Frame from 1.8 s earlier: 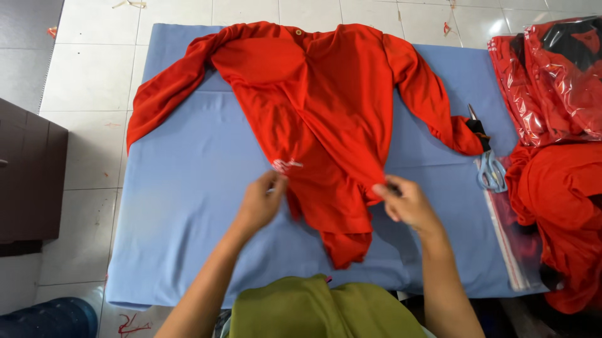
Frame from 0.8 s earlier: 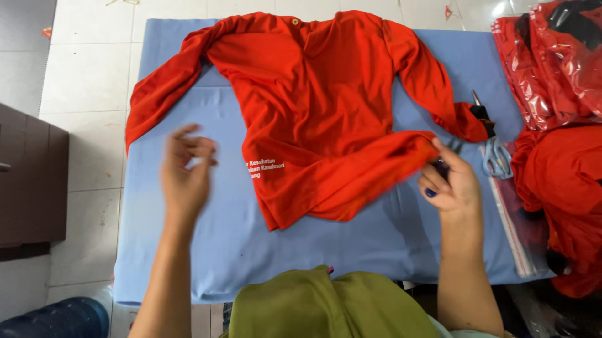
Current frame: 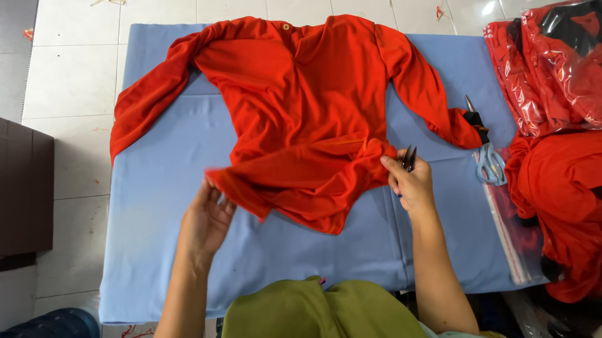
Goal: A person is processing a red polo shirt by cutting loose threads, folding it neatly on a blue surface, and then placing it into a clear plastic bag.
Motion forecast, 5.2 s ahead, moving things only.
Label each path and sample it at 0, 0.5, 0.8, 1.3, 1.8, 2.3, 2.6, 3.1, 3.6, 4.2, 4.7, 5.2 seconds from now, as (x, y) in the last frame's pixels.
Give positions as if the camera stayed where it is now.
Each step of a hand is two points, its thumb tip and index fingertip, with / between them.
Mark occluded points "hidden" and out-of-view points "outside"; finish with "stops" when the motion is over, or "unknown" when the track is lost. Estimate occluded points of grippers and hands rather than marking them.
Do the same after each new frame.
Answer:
red polo shirt with black collar: (309, 115) (303, 116) (298, 120) (300, 122) (299, 127) (289, 130) (288, 130) (287, 131) (306, 125) (313, 121) (316, 111) (313, 110)
dark blue thread snips: (408, 161) (422, 182) (455, 198) (453, 207) (294, 221) (227, 244) (221, 242) hidden hidden (403, 179) (379, 177) (371, 177)
left hand: (207, 182)/(217, 184) (236, 200)/(240, 197) (189, 190)/(203, 189) (215, 211)/(204, 186) (230, 219)/(229, 219) (211, 246)/(213, 248) (209, 251)/(213, 252) (211, 251)/(217, 253) (25, 294)/(8, 324) (285, 221)/(284, 224) (357, 172)/(356, 165) (348, 169)/(346, 169)
right hand: (384, 157)/(391, 158) (398, 180)/(403, 177) (433, 188)/(434, 183) (427, 202)/(433, 194) (272, 224)/(270, 219) (228, 244)/(228, 238) (222, 244)/(224, 241) (218, 243)/(222, 241) (391, 192)/(388, 190) (379, 177)/(384, 172) (355, 181)/(357, 182) (349, 180)/(350, 181)

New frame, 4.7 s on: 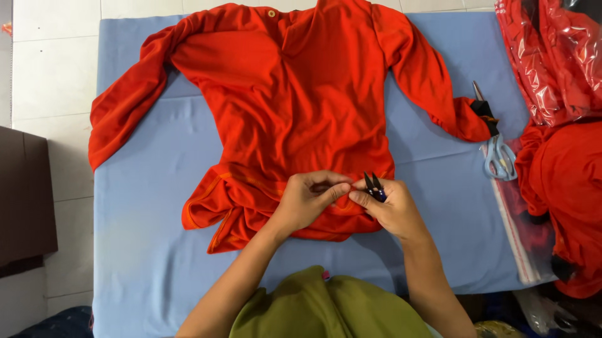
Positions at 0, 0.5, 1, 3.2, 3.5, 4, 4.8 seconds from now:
red polo shirt with black collar: (303, 117) (300, 115) (297, 114) (292, 122) (292, 127) (301, 128) (299, 122)
dark blue thread snips: (374, 188) (366, 187) (357, 202) (369, 191) (475, 168) (420, 216) (445, 201)
left hand: (349, 185)/(349, 176) (341, 180)/(339, 179) (337, 176)/(338, 178) (138, 259)/(132, 251) (203, 207)/(205, 211) (181, 174)/(191, 173) (194, 192)/(208, 183)
right hand: (349, 193)/(350, 193) (342, 190)/(344, 190) (341, 196)/(339, 199) (359, 197)/(360, 176) (452, 152)/(452, 153) (393, 231)/(404, 202) (420, 194)/(429, 184)

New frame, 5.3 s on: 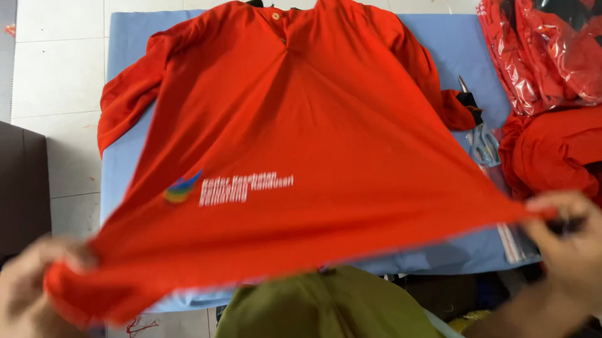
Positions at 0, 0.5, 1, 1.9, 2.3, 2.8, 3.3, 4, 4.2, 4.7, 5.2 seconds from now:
red polo shirt with black collar: (296, 136) (297, 168) (299, 172) (292, 154) (292, 148) (299, 134) (299, 136) (301, 138) (299, 139) (297, 144) (296, 150)
dark blue thread snips: (449, 235) (460, 296) (440, 263) (475, 161) stops
left hand: (83, 276)/(96, 267) outside/(174, 321) (173, 262)/(160, 256) (295, 117)/(286, 95) (288, 112)/(277, 89) outside outside outside (89, 12)/(93, 21) (234, 89)/(236, 83) (293, 104)/(293, 102)
right hand: (521, 212)/(528, 206) (436, 310)/(428, 295) (419, 265)/(438, 273) (391, 111)/(393, 107) (294, 108)/(304, 107) (305, 104)/(308, 104) (303, 102)/(308, 103) (303, 100)/(309, 103) (301, 99)/(313, 105) (309, 103)/(308, 107) (304, 108)/(307, 106)

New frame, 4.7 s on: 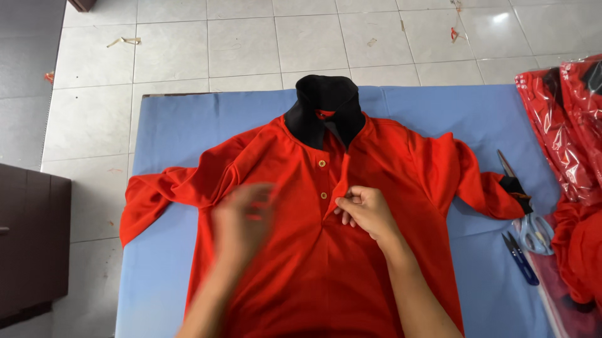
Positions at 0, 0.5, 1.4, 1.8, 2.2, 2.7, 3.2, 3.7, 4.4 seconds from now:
red polo shirt with black collar: (325, 246) (323, 249) (323, 253) stops
left hand: (261, 195)/(263, 189) (320, 199)/(320, 196) (319, 197)/(320, 199) (320, 197)/(322, 199) (321, 197)/(322, 198) (325, 196)/(322, 195) (318, 195)/(317, 194) (316, 193)/(316, 192) (311, 195)/(306, 191)
right hand: (337, 201)/(337, 204) (332, 201)/(335, 201) (327, 205)/(328, 205) (329, 205)/(332, 205) (331, 203)/(332, 205) (330, 200)/(327, 200) (321, 206)/(323, 208) (322, 205)/(325, 204) (326, 197)/(321, 200)

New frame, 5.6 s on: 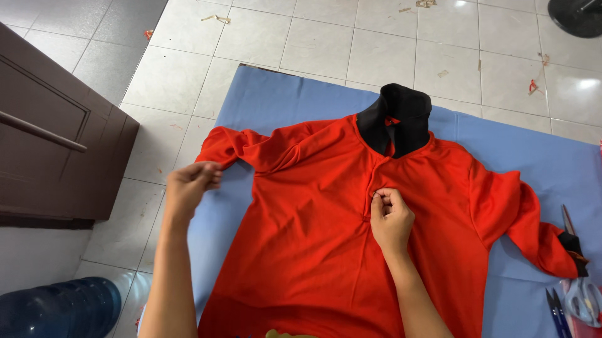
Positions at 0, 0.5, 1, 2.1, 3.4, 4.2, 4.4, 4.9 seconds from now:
red polo shirt with black collar: (362, 252) (364, 257) (360, 253) (362, 251) (365, 248) (362, 245) (364, 242) (364, 239)
left hand: (211, 168)/(217, 165) (251, 178)/(250, 179) (165, 175)/(176, 178) (371, 194)/(366, 193) (376, 198)/(376, 190) (374, 209)/(380, 181) (372, 200)/(379, 182) (385, 169)/(384, 166)
right hand: (379, 197)/(378, 196) (370, 197)/(378, 195) (374, 195)/(375, 194) (379, 199)/(379, 199) (384, 197)/(384, 193) (381, 163)/(393, 163) (387, 168)/(393, 168) (394, 173)/(400, 175)

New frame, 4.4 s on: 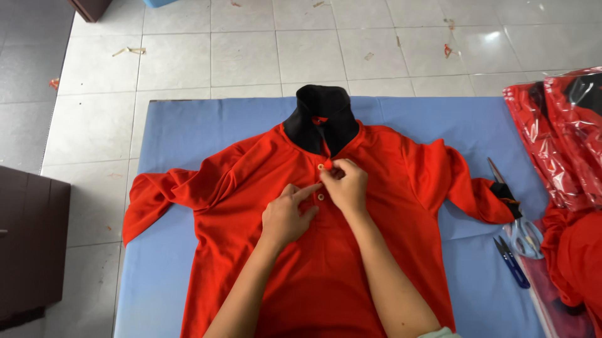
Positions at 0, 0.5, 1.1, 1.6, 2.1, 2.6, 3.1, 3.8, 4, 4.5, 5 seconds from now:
red polo shirt with black collar: (318, 252) (318, 249) (319, 247) (318, 247) (317, 246) (318, 248) (317, 242) outside outside outside outside
left hand: (314, 209)/(316, 189) (319, 173)/(318, 170) (317, 172)/(318, 171) (319, 168)/(317, 167) (306, 167)/(314, 167) (315, 168)/(307, 159) (280, 142)/(269, 145) outside/(338, 333) outside outside/(324, 320) outside/(340, 308)
right hand: (322, 171)/(327, 169) (329, 174)/(335, 175) (324, 171)/(326, 169) (320, 171)/(320, 169) (316, 172)/(315, 172) (323, 170)/(320, 171) (322, 139)/(335, 130) outside outside (400, 312)/(396, 327) (380, 337)/(379, 335)

